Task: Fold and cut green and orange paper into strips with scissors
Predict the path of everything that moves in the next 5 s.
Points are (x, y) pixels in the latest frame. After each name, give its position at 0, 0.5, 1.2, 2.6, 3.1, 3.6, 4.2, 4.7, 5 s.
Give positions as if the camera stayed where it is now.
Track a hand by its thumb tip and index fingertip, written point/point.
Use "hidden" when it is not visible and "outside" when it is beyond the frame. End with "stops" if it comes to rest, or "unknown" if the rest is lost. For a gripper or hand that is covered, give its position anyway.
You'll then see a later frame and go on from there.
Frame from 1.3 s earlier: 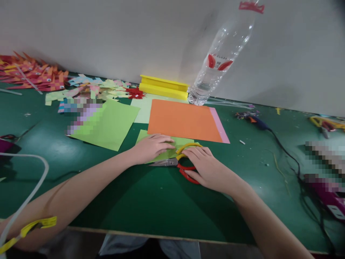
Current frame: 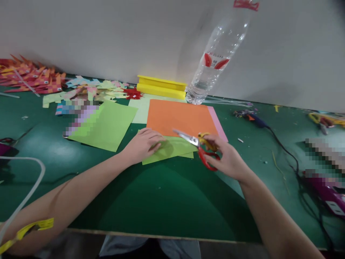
scissors with red and yellow handles: (198, 142) (209, 133) (212, 133) stops
narrow green paper strip: (170, 146) (173, 145) (172, 148) (168, 143) (169, 144) (167, 141) stops
wide green paper offcut: (164, 156) (178, 154) (186, 158) (181, 156) stops
left hand: (161, 145)/(165, 142) (165, 156)/(166, 149) (160, 149)/(158, 151) (160, 147)/(164, 137) (161, 148)/(164, 138) (155, 141)/(159, 137) (156, 143)/(159, 138) (151, 140)/(162, 132) (151, 138)/(160, 133)
right hand: (203, 154)/(201, 141) (210, 141)/(216, 132) (195, 155)/(193, 140) (180, 142)/(178, 142) (182, 142)/(180, 143) (178, 149)/(180, 134) (181, 145)/(182, 144) (183, 143)/(183, 144) (186, 141)/(185, 143)

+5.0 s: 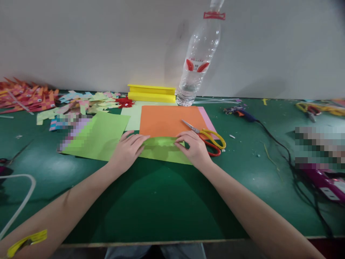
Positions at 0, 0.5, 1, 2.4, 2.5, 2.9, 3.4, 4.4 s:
narrow green paper strip: (157, 142) (154, 150) (154, 152) (155, 152) (155, 152) (155, 151) (158, 144) (180, 141)
left hand: (142, 144)/(150, 137) (148, 148)/(156, 138) (152, 153)/(157, 152) (154, 154)/(154, 154) (155, 154)/(155, 153) (154, 154)/(154, 153) (152, 151)/(153, 150) (161, 160)/(161, 157)
right hand: (177, 142)/(175, 145) (172, 150)/(169, 149) (167, 154)/(166, 151) (168, 151)/(168, 154) (169, 150)/(168, 154) (172, 147)/(171, 149) (187, 130)/(189, 136) (167, 152)/(166, 150)

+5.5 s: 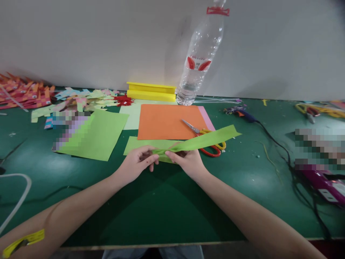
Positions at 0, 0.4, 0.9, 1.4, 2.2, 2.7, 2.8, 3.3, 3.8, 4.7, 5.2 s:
narrow green paper strip: (192, 144) (193, 143) (191, 143) (190, 143) (191, 144) (194, 145) (194, 146) (200, 153) (203, 161) (185, 143) (186, 142)
left hand: (159, 155)/(159, 155) (158, 156)/(159, 162) (158, 156)/(159, 164) (159, 155)/(159, 165) (159, 155)/(159, 165) (159, 155)/(158, 163) (159, 156)/(158, 164) (160, 159)/(158, 166) (160, 160)/(158, 166) (158, 156)/(154, 164) (158, 158)/(154, 166)
right hand: (166, 153)/(170, 154) (166, 153)/(169, 154) (165, 153)/(166, 151) (165, 153)/(170, 157) (165, 152)/(170, 155) (165, 151)/(173, 157) (166, 151)/(174, 157) (163, 157)/(167, 161) (161, 159)/(167, 165) (167, 150)/(169, 153) (169, 148)/(171, 154)

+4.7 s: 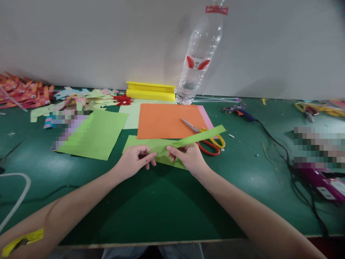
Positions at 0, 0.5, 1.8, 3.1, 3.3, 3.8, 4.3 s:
narrow green paper strip: (184, 142) (186, 141) (188, 139) (181, 140) (180, 141) (180, 142) (176, 146)
left hand: (157, 155)/(153, 163) (158, 157)/(153, 165) (159, 158)/(155, 167) (161, 162)/(156, 172) (162, 163)/(156, 170) (162, 164)/(157, 172) (164, 165)/(157, 175)
right hand: (167, 148)/(169, 151) (168, 147)/(170, 152) (168, 146)/(171, 153) (172, 143)/(177, 152) (174, 142)/(180, 152) (173, 143)/(179, 151) (175, 140)/(182, 153)

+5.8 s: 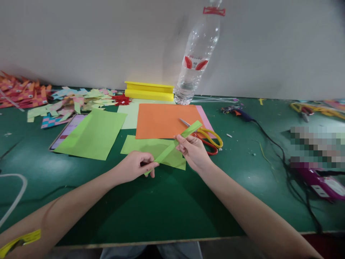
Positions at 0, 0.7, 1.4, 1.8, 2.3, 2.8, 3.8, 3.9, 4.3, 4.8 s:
narrow green paper strip: (172, 147) (171, 148) (171, 149) (170, 150) (164, 148) (172, 141) (156, 145) (156, 145) (148, 154) (153, 153)
left hand: (159, 165)/(152, 173) (158, 166)/(150, 175) (158, 168)/(147, 175) (157, 169)/(147, 176) (150, 162)/(141, 169) (157, 159)/(152, 168) (139, 154)/(140, 152) (136, 153)/(140, 147) (126, 136)/(134, 138) (151, 164)/(160, 162)
right hand: (178, 136)/(179, 143) (179, 134)/(179, 138) (182, 132)/(187, 139) (182, 131)/(187, 140) (187, 126)/(191, 139) (163, 155)/(163, 157) (183, 129)/(188, 144) (184, 129)/(189, 144) (173, 141)/(185, 155) unknown

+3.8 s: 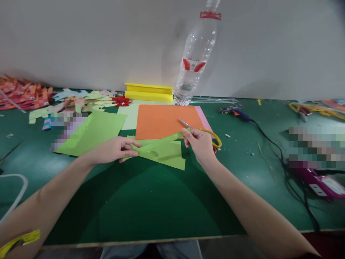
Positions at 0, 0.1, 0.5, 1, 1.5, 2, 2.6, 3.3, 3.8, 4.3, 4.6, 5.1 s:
scissors with red and yellow handles: (195, 130) (195, 130) (195, 130) (195, 130) (194, 131) (203, 124) (189, 139) (185, 148) (186, 149) stops
narrow green paper strip: (155, 145) (155, 145) (148, 154) (153, 153) (156, 156) (158, 155) (149, 148) (152, 155) (155, 156) stops
left hand: (138, 154)/(139, 152) (135, 153)/(140, 147) (126, 137)/(133, 139) (150, 164)/(159, 162) (152, 162)/(158, 159) (148, 159)/(157, 160) (147, 153)/(151, 148) (148, 155)/(155, 153) (155, 165)/(161, 153) stops
right hand: (182, 130)/(187, 144) (183, 129)/(188, 144) (171, 141)/(184, 155) unknown

